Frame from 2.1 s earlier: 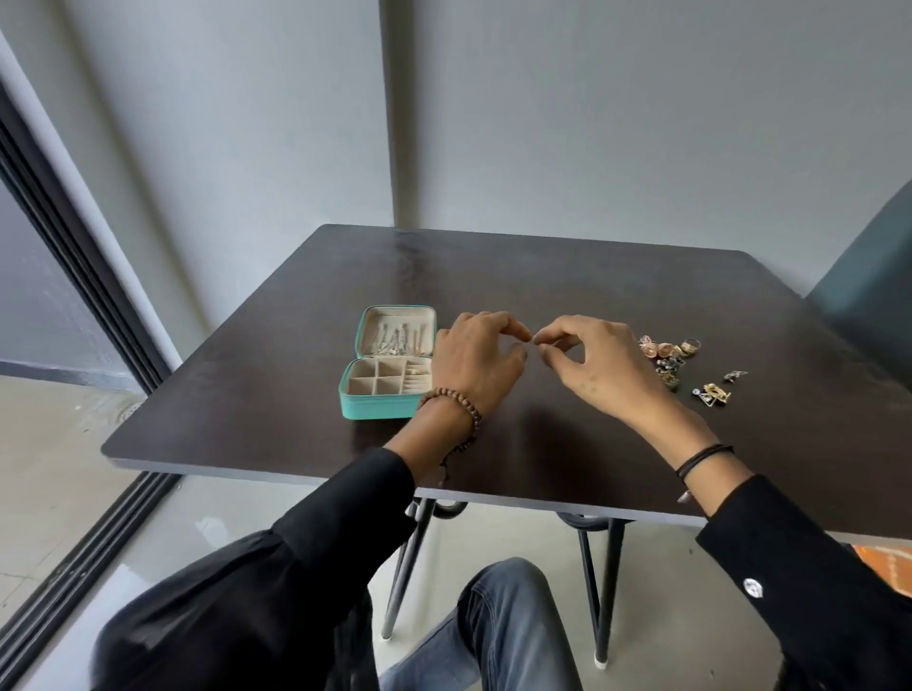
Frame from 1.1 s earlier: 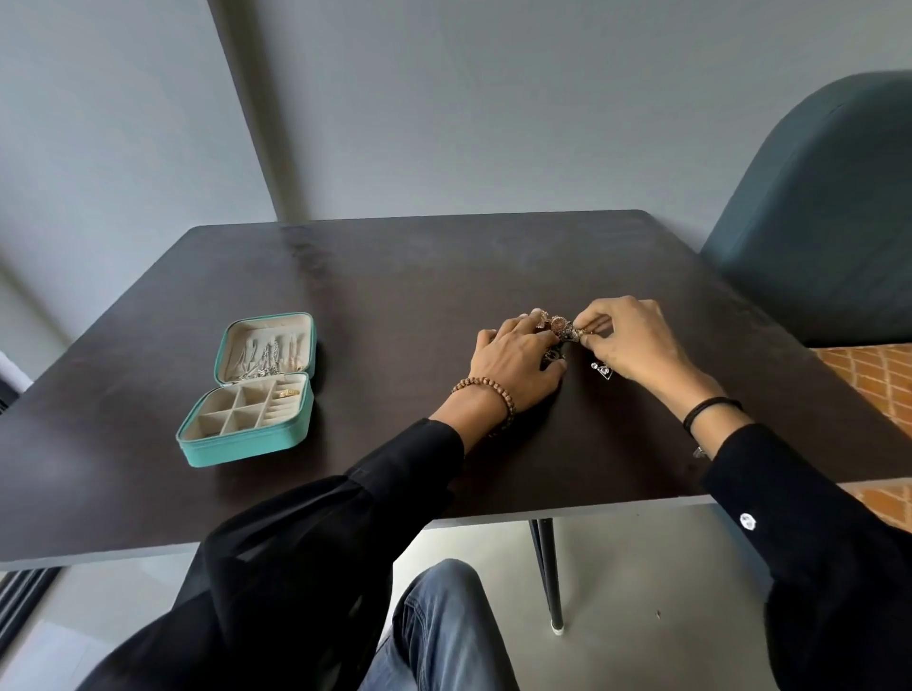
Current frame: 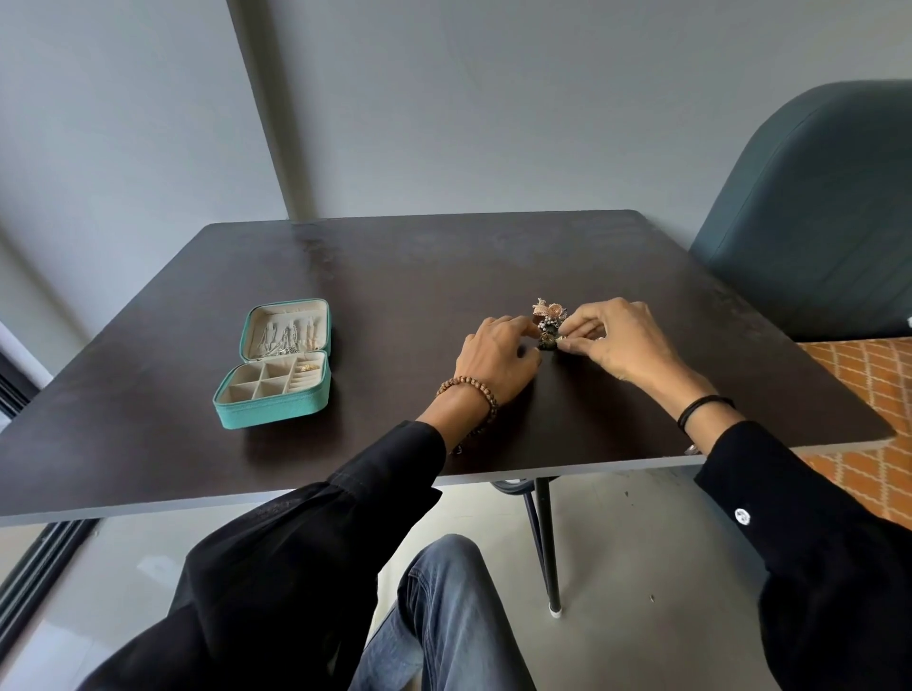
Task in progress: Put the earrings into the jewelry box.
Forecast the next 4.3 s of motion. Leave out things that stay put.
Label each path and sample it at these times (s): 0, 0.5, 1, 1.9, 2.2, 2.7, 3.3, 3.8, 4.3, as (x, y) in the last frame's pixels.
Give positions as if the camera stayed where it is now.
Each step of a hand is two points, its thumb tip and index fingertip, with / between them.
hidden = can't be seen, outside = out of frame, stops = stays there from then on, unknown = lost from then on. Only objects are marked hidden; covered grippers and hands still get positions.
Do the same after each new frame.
gold ring: hidden hidden hidden (444, 335) (386, 338) (293, 329) (294, 354) (302, 385) (306, 386)
left hand: (532, 346)/(536, 332) (534, 348)/(539, 334) (531, 349)/(539, 329) (442, 342)/(438, 332) (381, 347)/(377, 334) (289, 342)/(280, 326) (259, 378)/(256, 364) (262, 404)/(257, 382) (259, 404)/(255, 383)
right hand: (560, 347)/(560, 333) (567, 349)/(553, 336) (561, 353)/(554, 334) (454, 348)/(459, 322) (393, 358)/(402, 322) (294, 347)/(294, 323) (297, 359)/(292, 348) (304, 388)/(297, 381) (310, 388)/(298, 381)

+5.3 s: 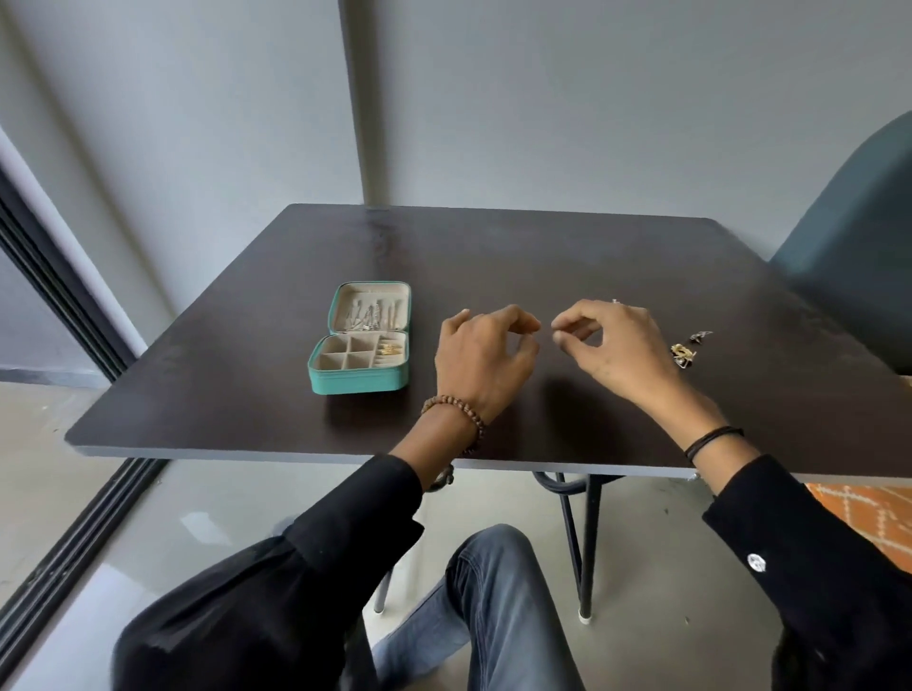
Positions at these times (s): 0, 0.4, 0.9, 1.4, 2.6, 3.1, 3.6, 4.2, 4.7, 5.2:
gold ring: (620, 357) (621, 356) (610, 355) (557, 351) (388, 341) (374, 370) stops
left hand: (531, 328)/(538, 322) (604, 363)/(614, 356) (595, 367)/(615, 344) (557, 354)/(556, 341) (395, 347)/(383, 320) (364, 388)/(351, 360) stops
right hand: (559, 338)/(556, 333) (618, 357)/(632, 350) (612, 356)/(611, 355) (568, 350)/(562, 344) (396, 348)/(396, 327) (383, 379)/(382, 363) (389, 380)/(385, 364) (391, 369)/(386, 368) (396, 360)/(399, 367) (394, 370)/(384, 368)

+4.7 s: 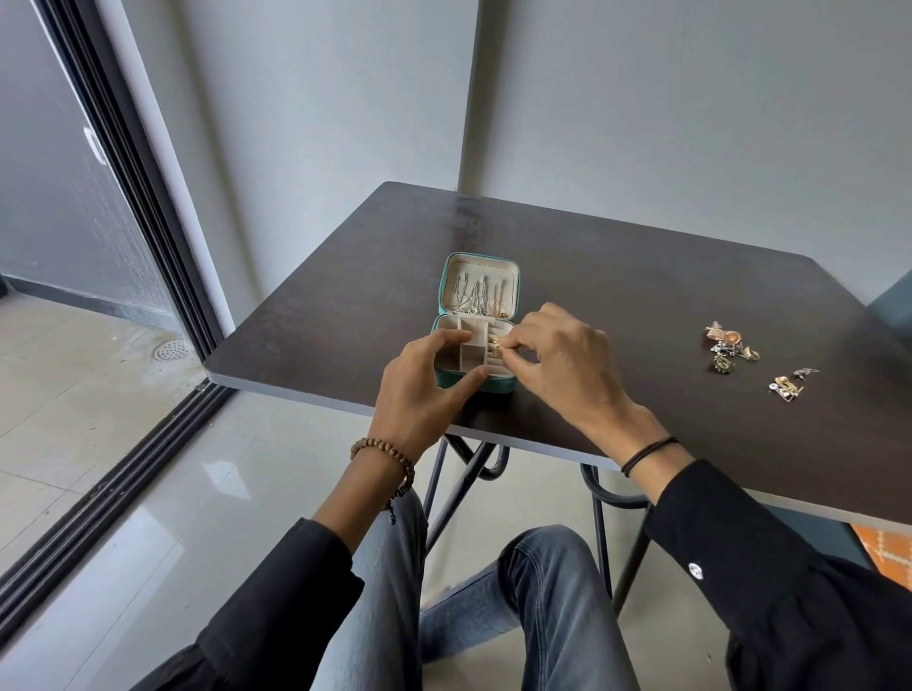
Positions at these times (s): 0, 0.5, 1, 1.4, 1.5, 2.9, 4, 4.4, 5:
gold ring: (751, 353) (751, 353) (751, 353) (751, 353) (751, 353) hidden (637, 363) (589, 351) (511, 321)
left hand: (486, 368)/(466, 334) (486, 369)/(466, 336) (498, 357)/(480, 329) (570, 342)/(557, 316) (600, 340)/(587, 314) (729, 370)/(738, 346) (640, 373)/(626, 352) (588, 358)/(568, 333) (494, 322)/(494, 312)
right hand: (511, 345)/(513, 352) (513, 355)/(501, 351) (520, 346)/(515, 337) (573, 335)/(569, 328) (601, 339)/(598, 331) (761, 347)/(747, 339) (645, 378)/(657, 353) (594, 371)/(611, 337) (520, 330)/(521, 312)

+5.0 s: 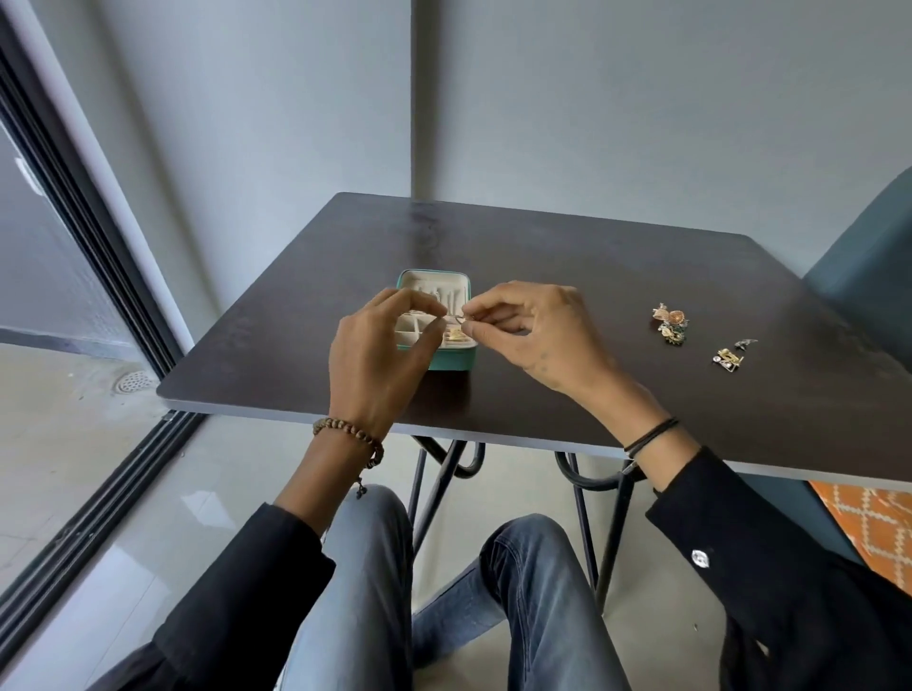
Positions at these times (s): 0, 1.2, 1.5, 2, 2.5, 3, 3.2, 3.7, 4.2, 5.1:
gold ring: (460, 319) (453, 356) (454, 358) (457, 356) (459, 348) (461, 341) stops
gold and green bell earring: (730, 358) (730, 358) (730, 358) (730, 358) (730, 358) (730, 358) (730, 358) (713, 343) (696, 328) (703, 330)
left hand: (443, 321)/(441, 312) (419, 363)/(409, 341) (420, 362)/(410, 342) (420, 362)/(410, 342) (481, 342)/(475, 339) (650, 361)/(648, 357) (694, 373)/(694, 364) (675, 344)/(693, 339) (701, 341)/(698, 314) (693, 336)/(680, 331)
right hand: (468, 327)/(468, 310) (466, 358)/(451, 347) (469, 361)/(452, 351) (471, 361)/(458, 360) (501, 357)/(499, 351) (686, 360)/(685, 353) (740, 370)/(748, 356) (712, 346)/(710, 351) (713, 335)/(706, 320) (722, 334)/(716, 315)

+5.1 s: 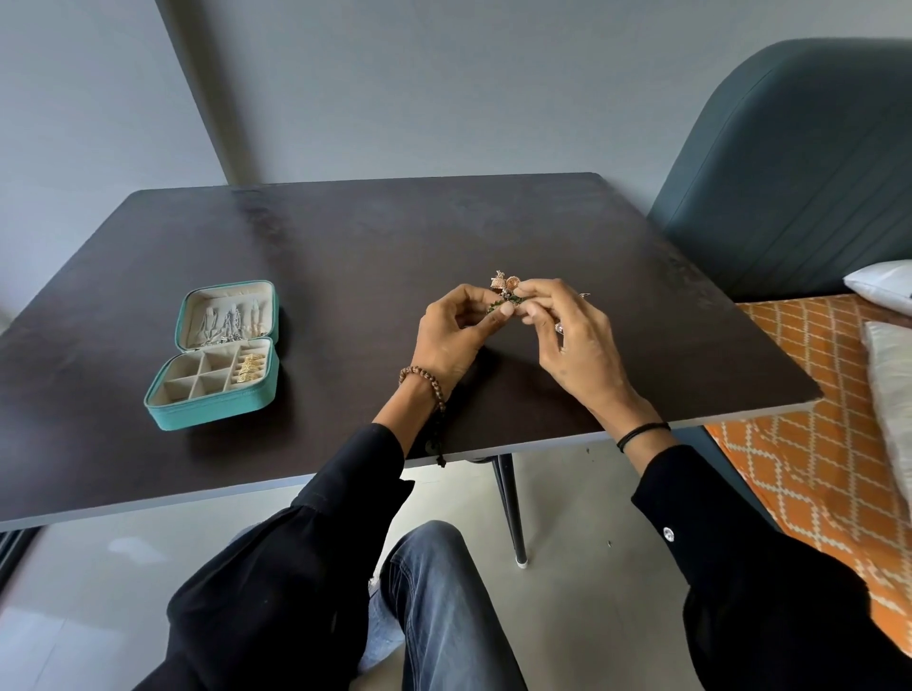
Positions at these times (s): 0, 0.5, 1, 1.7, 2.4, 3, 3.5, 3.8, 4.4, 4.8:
gold and green bell earring: (502, 305) (458, 305) (458, 311) (439, 313) (390, 263) (369, 274) stops
gold and green bell earring: (519, 303) (508, 303) (502, 308) (461, 318) (403, 258) (386, 272) stops
rose-gold bell earring: (499, 281) (499, 281) (499, 281) (499, 281) (499, 281) (499, 281) (499, 281) (499, 281) (490, 264) (483, 251)
rose-gold bell earring: (513, 284) (513, 284) (513, 284) (513, 284) (513, 284) (513, 284) (513, 284) (513, 285) (513, 270) (513, 260)
left hand: (511, 310)/(502, 306) (452, 301)/(451, 299) (455, 302)/(459, 295) (401, 281)/(439, 298) (384, 246)/(383, 247) (365, 264)/(367, 263) (427, 258)/(429, 260) (475, 276)/(484, 275) (496, 274)/(494, 274) (478, 258)/(483, 269)
right hand: (536, 304)/(527, 286) (527, 300)/(528, 290) (495, 313)/(497, 303) (467, 306)/(461, 301) (409, 261)/(402, 250) (386, 261)/(382, 260) (453, 257)/(449, 255) (516, 277)/(512, 270) (513, 276)/(506, 273) (527, 254)/(512, 251)

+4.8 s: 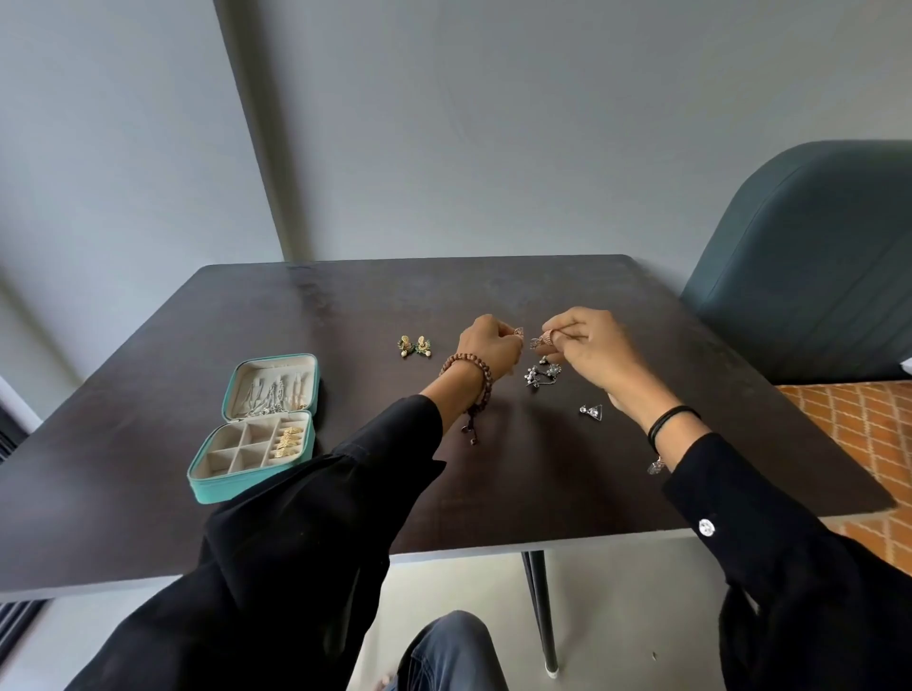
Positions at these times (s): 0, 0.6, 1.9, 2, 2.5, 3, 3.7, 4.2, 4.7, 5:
rose-gold bell earring: (517, 335) (495, 384) (435, 400) (430, 408) (427, 423) (423, 399) (408, 370) (417, 374) stops
rose-gold bell earring: (547, 342) (510, 386) (467, 412) (470, 416) (455, 423) (446, 401) (426, 377) stops
left hand: (512, 340)/(518, 352) (499, 369)/(495, 380) (435, 402)/(438, 390) (430, 402)/(437, 392) (421, 406)/(430, 403) (422, 388)/(419, 381) (402, 370)/(406, 357) (393, 381)/(393, 374) (503, 407)/(505, 395) (528, 408)/(532, 397)
right hand: (561, 338)/(546, 335) (515, 383)/(511, 373) (459, 403)/(459, 395) (458, 402)/(456, 395) (459, 396)/(452, 400) (438, 385)/(437, 380) (429, 359)/(428, 358) (458, 377)/(455, 372) (553, 408)/(560, 385) (578, 410)/(595, 406)

